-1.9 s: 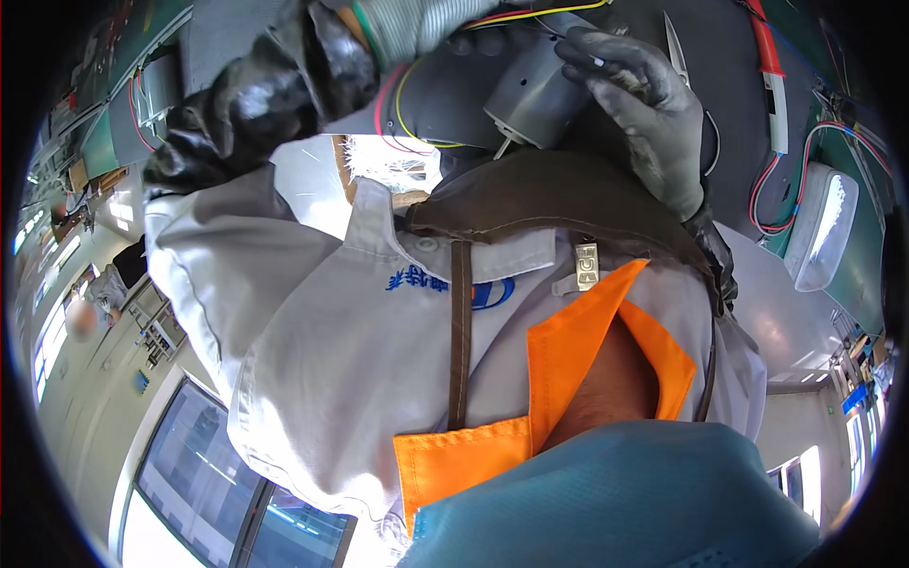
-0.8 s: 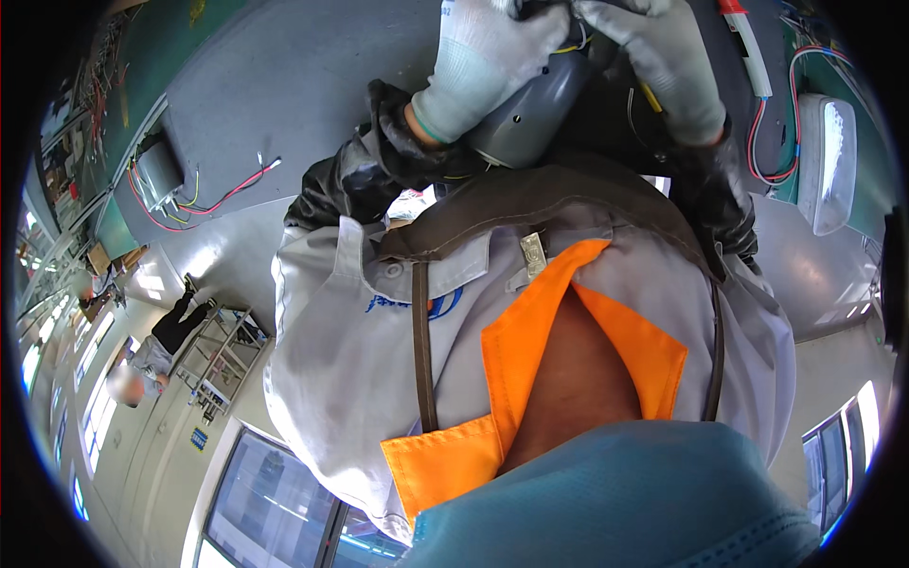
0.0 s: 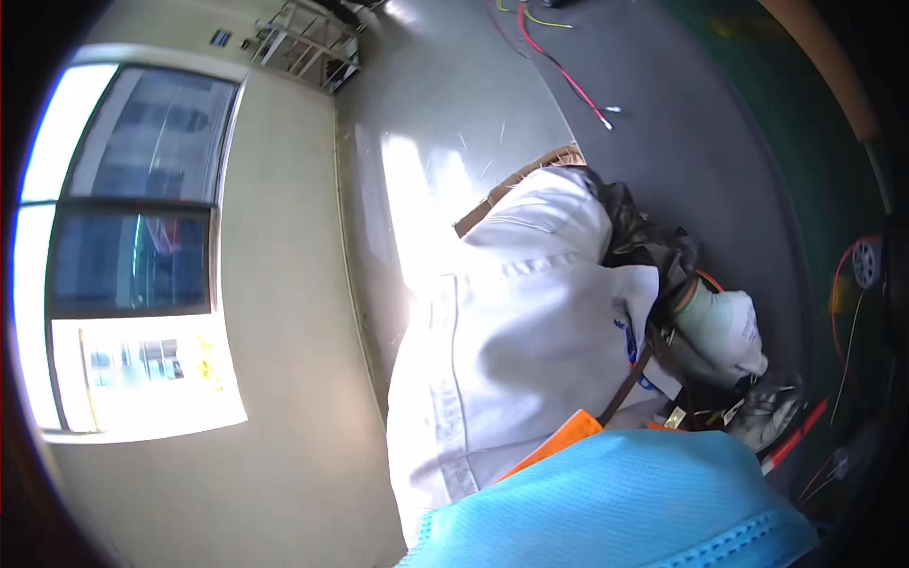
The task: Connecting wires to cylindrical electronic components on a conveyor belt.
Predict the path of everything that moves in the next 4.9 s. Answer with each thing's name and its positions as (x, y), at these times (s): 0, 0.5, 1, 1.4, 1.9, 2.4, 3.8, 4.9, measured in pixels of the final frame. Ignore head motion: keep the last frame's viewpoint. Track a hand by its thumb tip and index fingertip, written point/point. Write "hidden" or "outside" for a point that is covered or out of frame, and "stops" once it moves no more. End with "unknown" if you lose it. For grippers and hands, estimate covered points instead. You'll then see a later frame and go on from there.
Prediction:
grey cylindrical motor with wires: (709, 329) (705, 321) (700, 314) (705, 316) (704, 318) (790, 79) stops
yellow-handled scissors: (764, 389) (755, 395) (747, 400) (725, 429) (740, 384) (759, 410) stops
blue test cable with clip: hidden hidden hidden hidden hidden hidden (726, 360) (740, 374)
left hand: (732, 371)/(737, 356) (723, 324)/(736, 321) (776, 329)/(775, 327) (820, 292)/(817, 316) (801, 306)/(804, 318) (669, 226)/(692, 184) (604, 259)/(609, 269) (767, 237)/(770, 264)
right hand: (790, 330)/(789, 316) (800, 289)/(801, 268) (699, 401)/(728, 404) (688, 449)/(716, 446) (717, 395)/(753, 390) (736, 394)/(729, 382) (680, 300)/(672, 287) (761, 296)/(790, 275)

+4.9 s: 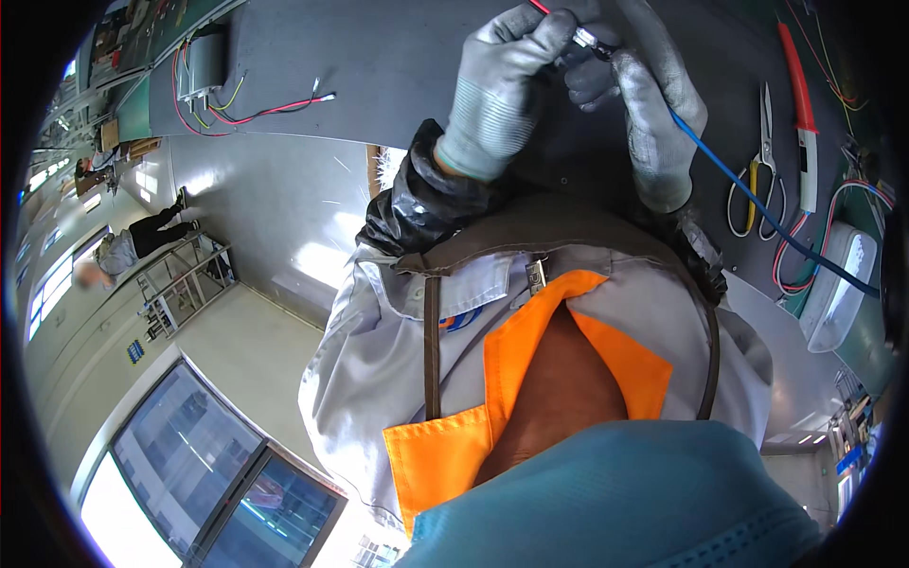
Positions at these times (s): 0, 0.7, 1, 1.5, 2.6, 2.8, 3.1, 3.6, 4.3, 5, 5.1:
grey cylindrical motor with wires: outside outside outside outside outside outside outside outside (211, 63) (220, 60) (220, 60)
red and white test probe: (804, 121) (798, 106) outside outside (801, 123) stops
blue test cable with clip: (699, 143) (652, 118) (675, 126) (671, 148) (749, 72) (749, 72) (749, 72) (749, 72) (749, 72) hidden hidden
left hand: (548, 5)/(591, 20) (553, 54)/(568, 45) (550, 40)/(580, 33) (554, 61)/(583, 55) (306, 127)/(295, 133) (274, 115)/(249, 108) outside outside (215, 85)/(186, 84) outside outside
right hand: (622, 61)/(626, 2) (802, 146)/(818, 128) outside outside (726, 72)/(696, 65) (714, 57)/(690, 47) (724, 76)/(702, 55) (726, 83)/(717, 58) outside outside (582, 44)/outside

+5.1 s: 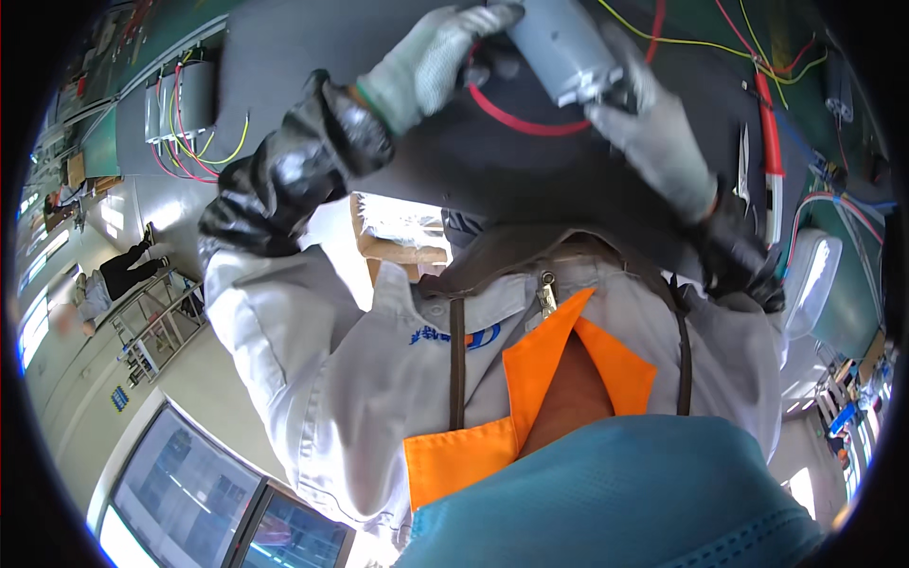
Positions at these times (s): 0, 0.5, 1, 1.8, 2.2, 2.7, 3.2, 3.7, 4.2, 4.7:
grey cylindrical motor with wires: (564, 50) (577, 160) (542, 108) (569, 167) (572, 175) (581, 188) (565, 204) (566, 207) (576, 216) (575, 216)
white zip tie: hidden hidden hidden hidden hidden (794, 300) (670, 210) (569, 178) (559, 126) (550, 123)
left hand: (520, 10)/(524, 30) (494, 85)/(495, 106) (483, 37)/(458, 53) (510, 108)/(470, 95) (502, 128)/(474, 118) (559, 88)/(524, 104) (514, 80)/(478, 106) (476, 102)/(445, 113) (506, 101)/(488, 153) (526, 86)/(527, 100)
right hand: (596, 104)/(610, 34) (592, 122)/(565, 83) (513, 258)/(495, 239) (833, 251)/(837, 246) (815, 234)/(821, 235) (836, 253)/(842, 228) (677, 131)/(668, 84) (641, 134)/(621, 111) (585, 137)/(593, 119) (585, 139)/(587, 120)

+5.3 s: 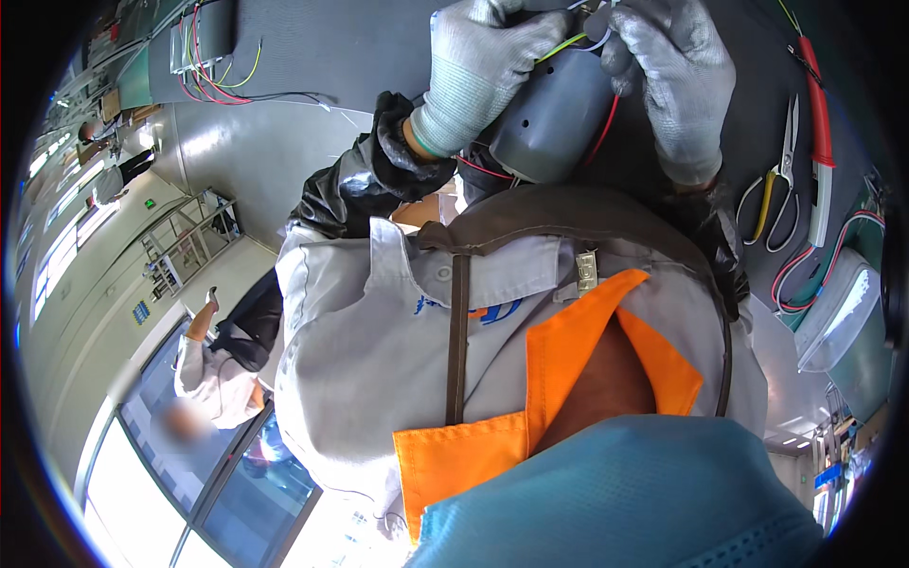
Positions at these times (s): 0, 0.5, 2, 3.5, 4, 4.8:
grey cylindrical motor with wires: (554, 114) (560, 119) (601, 133) (575, 128) (569, 128) (542, 138)
yellow-handled scissors: (784, 170) (784, 170) (784, 170) (789, 202) (715, 137) (792, 163)
white zip tie: (596, 40) (613, 18) (640, 32) hidden hidden hidden
left hand: (553, 30)/(558, 12) (581, 26)/(585, 9) (610, 48)/(606, 29) outside outside (620, 72)/(647, 54)
right hand: (620, 14)/outside (609, 18)/outside outside/(671, 0) (760, 257)/(789, 217) (692, 169)/(715, 113) (610, 125)/(608, 119)

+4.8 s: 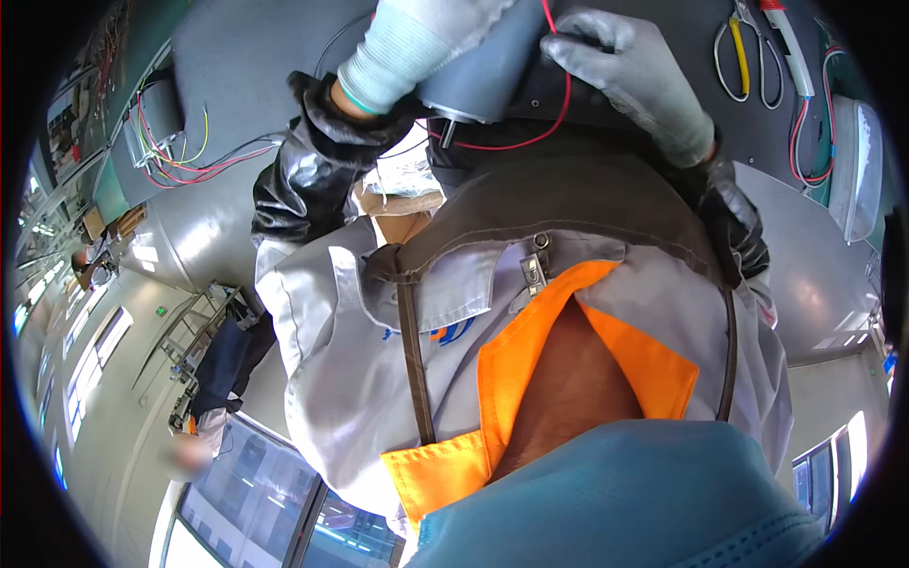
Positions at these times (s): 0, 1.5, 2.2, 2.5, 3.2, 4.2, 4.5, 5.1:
red and white test probe: (778, 20) (778, 20) (778, 20) (778, 20) (778, 20) hidden outside outside
blue test cable with clip: hidden hidden (633, 24) outside (603, 8) outside outside outside
left hand: outside outside (379, 20)/(419, 9) outside outside outside outside outside
right hand: (556, 47)/(552, 44) outside (521, 36)/outside outside outside unknown

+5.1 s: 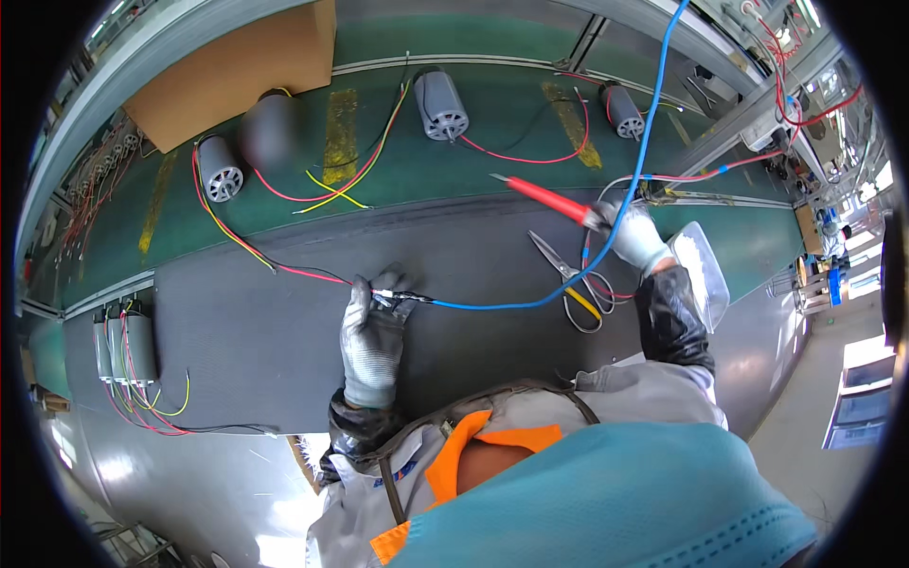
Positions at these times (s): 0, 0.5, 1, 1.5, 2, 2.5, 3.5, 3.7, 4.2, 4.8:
grey cylindrical motor with wires: (217, 168) (203, 220) (195, 268) (191, 309) (162, 335) (151, 338) (151, 338) (151, 338) (151, 338) hidden
grey cylindrical motor with wires: (270, 128) (264, 141) (261, 151) (284, 114) (307, 213) (373, 339) (333, 333) (343, 341) (360, 353) (395, 330)
red and white test probe: (582, 214) (592, 194) stops
blue test cable with clip: (476, 307) (489, 158) hidden hidden hidden (593, 225) hidden hidden hidden hidden
left hand: (350, 288)/(378, 274) (321, 324)/(330, 347) (234, 154)/(205, 170) (213, 342)/(167, 305) (168, 328)/(140, 311) (322, 344)/(341, 336) (287, 296)/(293, 328) (301, 298)/(299, 323) (330, 297)/(323, 324) (337, 297)/(333, 313)
right hand: (598, 227)/(595, 210) (491, 207)/(474, 185) (272, 159)/(281, 118) (274, 137)/(291, 113) (317, 224)/(305, 180) (429, 364)/(397, 324) (586, 278)/(572, 270) (685, 241)/(685, 236) (728, 313)/(729, 304) (725, 279)/(720, 257)

